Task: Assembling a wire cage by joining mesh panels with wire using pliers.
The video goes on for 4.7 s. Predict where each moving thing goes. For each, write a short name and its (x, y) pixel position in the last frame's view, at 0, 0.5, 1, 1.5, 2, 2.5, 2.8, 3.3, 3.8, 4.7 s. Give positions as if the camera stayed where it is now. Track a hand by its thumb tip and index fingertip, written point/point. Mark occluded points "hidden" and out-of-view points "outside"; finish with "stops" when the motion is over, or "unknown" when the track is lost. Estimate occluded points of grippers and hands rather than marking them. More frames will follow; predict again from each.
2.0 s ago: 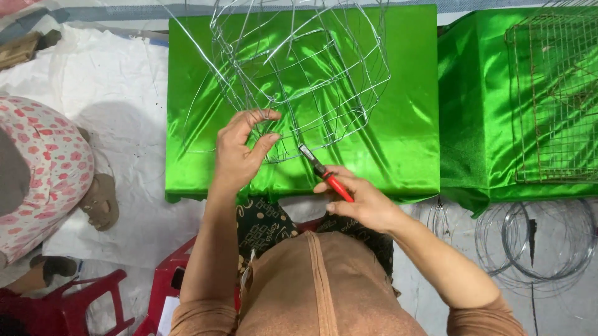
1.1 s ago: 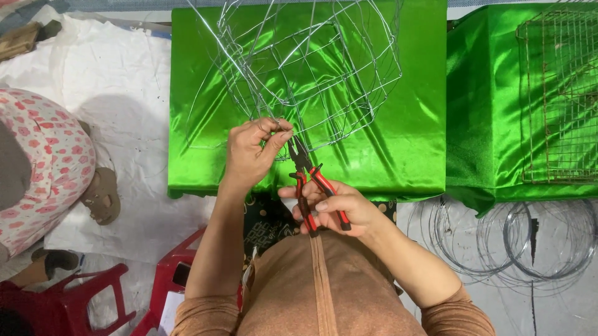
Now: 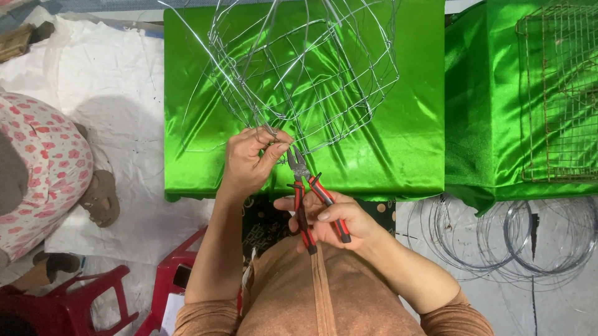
red-handled pliers: (309, 189) (312, 191) (314, 192) (317, 195) (315, 196) (321, 188) (318, 182) (323, 178) (353, 183) (382, 237)
left hand: (284, 140)/(291, 142) (287, 144)/(292, 144) (288, 143)/(294, 144) (286, 149)/(291, 151) (285, 148)/(289, 153) (286, 149)/(291, 148) (289, 151)/(293, 151) (286, 149)/(287, 158) (288, 160)/(286, 147) (280, 147)/(280, 143)
right hand: (320, 220)/(307, 208) (316, 219)/(314, 211) (320, 224)/(311, 212) (325, 221)/(321, 214) (319, 225)/(320, 217) (321, 216)/(314, 204) (323, 212)/(317, 205) (339, 201)/(339, 197) (351, 208)/(350, 193) (262, 143)/(261, 137)

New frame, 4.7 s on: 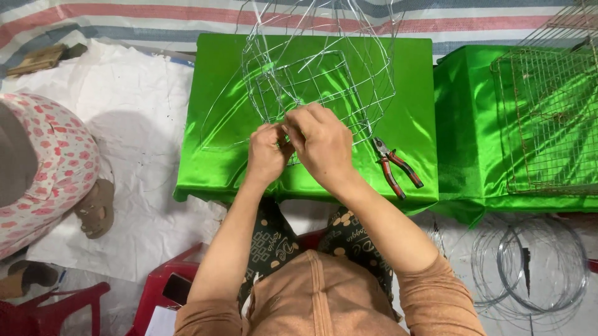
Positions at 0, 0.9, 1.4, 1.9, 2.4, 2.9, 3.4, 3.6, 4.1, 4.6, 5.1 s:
silver wire cage frame: (316, 75) (316, 72) (313, 77) (317, 76) (313, 84) (317, 87) (317, 90) (317, 87) (318, 95) (320, 103) (318, 105)
red-handled pliers: (391, 163) (391, 163) (391, 163) (391, 163) (391, 163) (391, 163) (382, 150) (386, 155) (405, 157) (331, 158) (330, 150)
left hand: (296, 141)/(297, 135) (302, 140)/(304, 132) (309, 139)/(310, 136) (306, 139)/(310, 145) (299, 122)/(295, 121) (294, 119)/(291, 106) (296, 155)/(284, 136) (299, 147)/(299, 138) (297, 131)/(301, 120) (310, 142)/(309, 132) (311, 141)/(308, 141)
right hand: (287, 124)/(288, 117) (307, 113)/(317, 95) (308, 114)/(317, 90) (314, 93)/(317, 93) (343, 93)/(346, 80) (300, 148)/(293, 146) (382, 173)/(389, 168) (387, 181)/(396, 177) (399, 194)/(398, 195) (305, 206)/(296, 192) (309, 204)/(297, 184)

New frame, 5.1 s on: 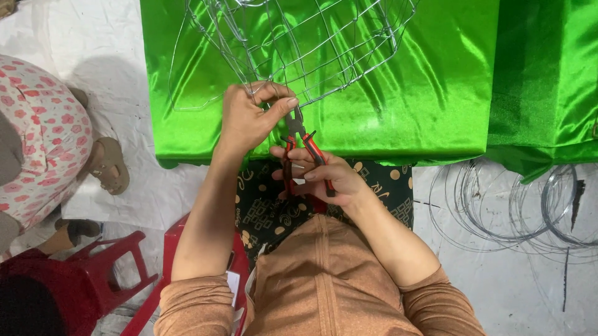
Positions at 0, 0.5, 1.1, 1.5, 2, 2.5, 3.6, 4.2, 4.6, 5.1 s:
silver wire cage frame: (304, 37) (299, 36) (294, 33) (293, 34) (299, 38) (296, 36) (290, 13) stops
red-handled pliers: (301, 149) (310, 147) (318, 148) (317, 149) (319, 152) (384, 116) (406, 122) stops
left hand: (297, 98)/(294, 96) (294, 99)/(295, 100) (298, 100)/(297, 101) (297, 100)/(297, 100) (299, 97)/(299, 98) (280, 74)/(280, 65) (278, 91)/(277, 101) (275, 93)/(228, 31) (285, 102)/(292, 76) (282, 96)/(284, 86)
right hand: (304, 181)/(287, 156) (317, 172)/(304, 161) (318, 174)/(311, 165) (316, 175)/(313, 168) (321, 178)/(319, 170) (374, 130)/(389, 125) (274, 94)/(273, 100) (274, 104)/(275, 89) (277, 110)/(289, 107) (282, 106)/(287, 107)

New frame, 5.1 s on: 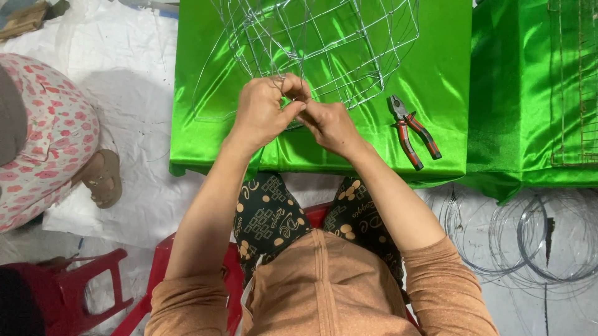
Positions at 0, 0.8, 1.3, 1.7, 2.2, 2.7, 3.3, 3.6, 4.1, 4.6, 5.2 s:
silver wire cage frame: (318, 47) (316, 47) (320, 50) (321, 40) (321, 32) stops
thin bent wire piece: (199, 78) (199, 78) (199, 78) (199, 78) (199, 78) (199, 78) (199, 78) (183, 88) (164, 105) (233, 245) (304, 278)
left hand: (305, 107)/(309, 98) (305, 99)/(308, 86) (273, 122)/(229, 99) (279, 88)/(258, 71) (261, 93)/(248, 71) (223, 127)/(201, 104) (214, 136)/(189, 112) (201, 138)/(185, 119) (89, 137)/(96, 126) (175, 261)/(182, 249) (306, 329)/(302, 316)
right hand: (299, 120)/(303, 121) (294, 112)/(294, 111) (382, 106)/(392, 89) (397, 54)/(391, 48) (390, 73)/(377, 75) (420, 115)/(433, 100) (431, 112)/(439, 99) (438, 119)/(447, 101) (450, 126)/(472, 103) (227, 262)/(217, 230) (271, 258)/(256, 248)

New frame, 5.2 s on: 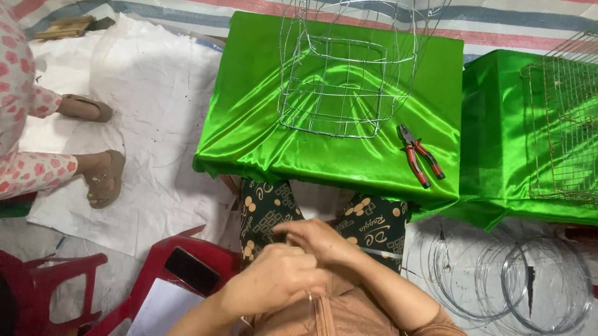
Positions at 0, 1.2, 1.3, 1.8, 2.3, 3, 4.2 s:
thin bent wire piece: (313, 266) (317, 130) (320, 114) (322, 112) (332, 86) (339, 91) (333, 76)
left hand: (324, 291)/(320, 282) (223, 123)/(248, 151) (231, 107)/(251, 137) (229, 76)/(250, 109) (263, 52)/(277, 93) (261, 65)/(273, 102) (239, 25)/(261, 25)
right hand: (287, 240)/(273, 229) (319, 182)/(310, 188) (324, 176)/(313, 181) (333, 162)/(322, 165) (322, 146)/(305, 155) (326, 141)/(315, 140) (335, 174)/(318, 171)

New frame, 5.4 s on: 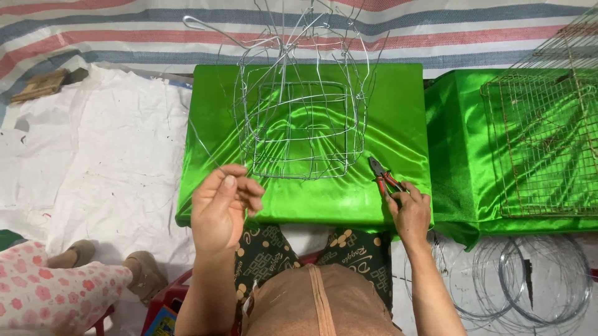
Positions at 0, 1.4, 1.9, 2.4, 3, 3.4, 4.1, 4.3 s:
red-handled pliers: (386, 182) (348, 228) (360, 236) (350, 237) (346, 243) (347, 249) (369, 233) (375, 227)
thin bent wire piece: (220, 168) (314, 222) (334, 224) (328, 212) (324, 220) (323, 228) (323, 224) (316, 219)
left hand: (230, 180)/(244, 170) (304, 236)/(319, 222) (333, 225)/(342, 219) (323, 218)/(329, 212) (320, 223)/(322, 234) (321, 231)/(331, 228) (318, 223)/(327, 229) (307, 223)/(316, 229)
right hand: (389, 200)/(394, 197) (344, 244)/(343, 237) (357, 244)/(360, 245) (344, 256)/(347, 252) (343, 263)/(348, 263) (342, 276)/(343, 273) (368, 255)/(362, 246) (368, 254)/(364, 240)

